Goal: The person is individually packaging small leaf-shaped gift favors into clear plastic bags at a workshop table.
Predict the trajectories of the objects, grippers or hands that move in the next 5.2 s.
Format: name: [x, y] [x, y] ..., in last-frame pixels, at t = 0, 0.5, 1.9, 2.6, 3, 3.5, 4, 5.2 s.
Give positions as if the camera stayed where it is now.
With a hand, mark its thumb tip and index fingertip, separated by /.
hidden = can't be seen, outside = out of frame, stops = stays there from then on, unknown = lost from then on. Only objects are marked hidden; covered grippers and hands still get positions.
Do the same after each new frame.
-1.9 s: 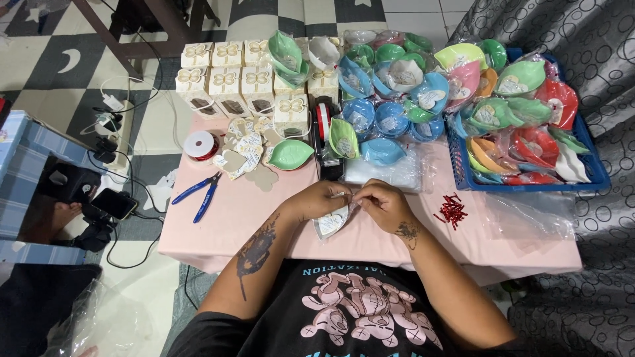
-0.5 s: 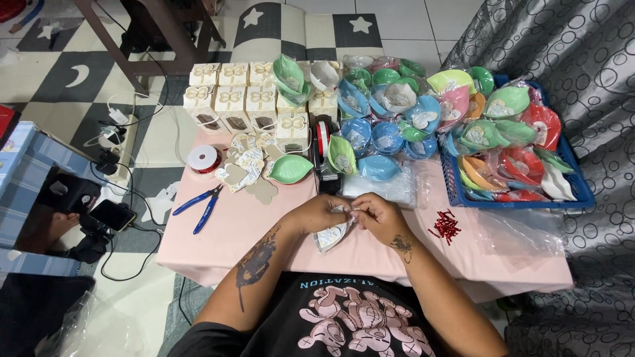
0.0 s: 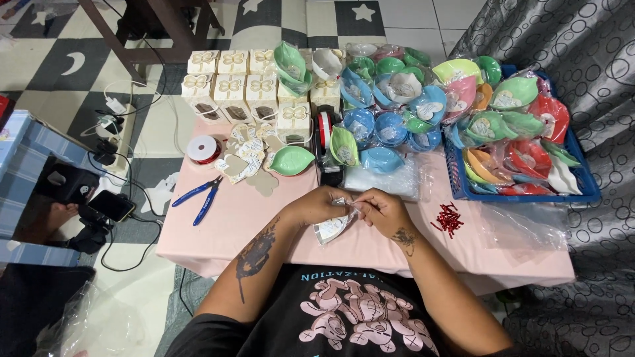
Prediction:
white leaf dish in clear bag: [331, 227] [329, 225] [357, 206] [349, 206] [345, 212] [339, 220] [334, 221] [345, 230]
left hand: [351, 213]/[355, 209] [356, 215]/[360, 215] [360, 199]/[359, 202] [357, 211]/[355, 196] [355, 203]/[356, 195] [360, 206]/[360, 198] [352, 208]/[355, 200] [364, 213]/[367, 214]
right hand: [359, 203]/[356, 202] [359, 205]/[356, 203] [368, 195]/[363, 192] [364, 199]/[362, 196] [365, 198]/[364, 194] [369, 204]/[363, 200] [359, 206]/[359, 202] [370, 217]/[366, 200]

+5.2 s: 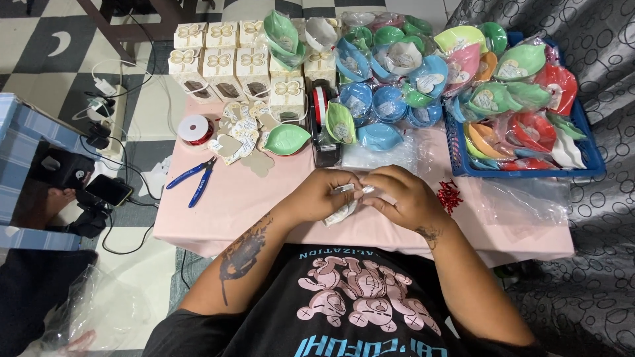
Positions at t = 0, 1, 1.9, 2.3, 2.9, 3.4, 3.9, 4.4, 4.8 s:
red twist tie: hidden hidden hidden [383, 181] [361, 188] stops
right hand: [367, 196]/[362, 178] [416, 179]/[414, 178] [440, 199]/[438, 201] [390, 186]/[387, 182] [366, 183]/[362, 178] [367, 185]/[365, 180] [370, 189]/[366, 182] [363, 185]/[362, 180] [363, 186]/[360, 180]

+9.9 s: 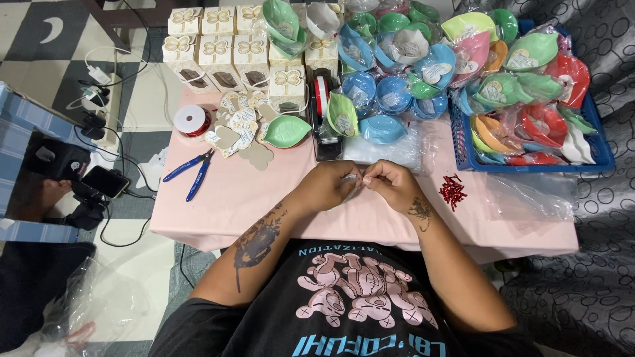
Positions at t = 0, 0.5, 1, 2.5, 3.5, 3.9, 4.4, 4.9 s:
white leaf dish in clear bag: [349, 188] [345, 196] [341, 194] hidden hidden [352, 178] [351, 172] [349, 173]
left hand: [357, 180]/[361, 176] [358, 177]/[362, 173] [360, 175]/[362, 172] [354, 183]/[358, 174] [358, 178]/[357, 170] [355, 182]/[353, 170] [344, 173]/[342, 153] [337, 167]/[335, 159]
right hand: [366, 179]/[367, 176] [364, 179]/[365, 177] [361, 175]/[360, 177] [370, 178]/[367, 173] [368, 173]/[366, 170] [363, 176]/[362, 172] [377, 168]/[376, 169] [373, 167]/[373, 182]

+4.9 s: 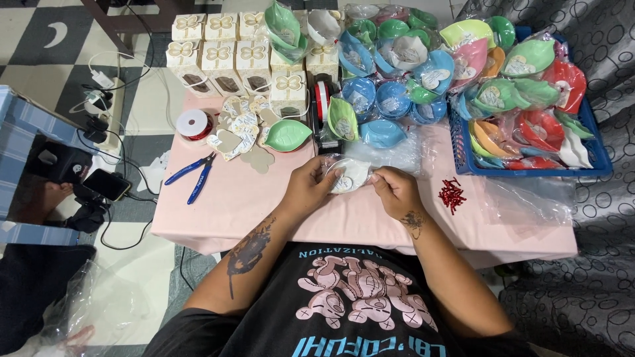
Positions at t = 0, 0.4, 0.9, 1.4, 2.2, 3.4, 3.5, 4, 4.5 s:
white leaf dish in clear bag: [349, 177] [352, 177] [356, 176] [370, 155] [373, 112] [362, 126] stops
left hand: [337, 171]/[335, 163] [333, 171]/[335, 166] [337, 175]/[338, 172] [325, 168]/[333, 175] [295, 154]/[279, 147] [282, 151]/[281, 147] stops
right hand: [373, 171]/[372, 186] [380, 171]/[376, 188] [382, 170]/[378, 185] [402, 156]/[391, 167] [411, 119]/[397, 124] [378, 163]/[373, 160] stops

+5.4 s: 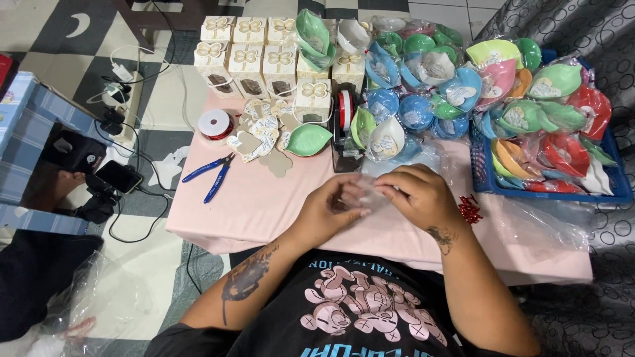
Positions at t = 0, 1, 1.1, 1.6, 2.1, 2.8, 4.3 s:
clear plastic bag: [365, 195] [337, 205] [313, 197] [294, 199] [294, 200] [343, 197] [349, 224]
green leaf dish: [309, 140] [309, 140] [309, 140] [306, 142] [307, 144] [373, 177] [363, 202]
left hand: [371, 213]/[361, 176] [328, 210]/[328, 202] [311, 205]/[311, 200] [295, 198]/[293, 195] [295, 197]/[293, 195] [338, 198]/[336, 193] [356, 208]/[355, 204]
right hand: [377, 185]/[374, 181] [356, 188]/[352, 186] [350, 179]/[347, 173] [319, 148]/[320, 157] [315, 154]/[320, 162] [376, 177]/[378, 173] [362, 187]/[363, 177]

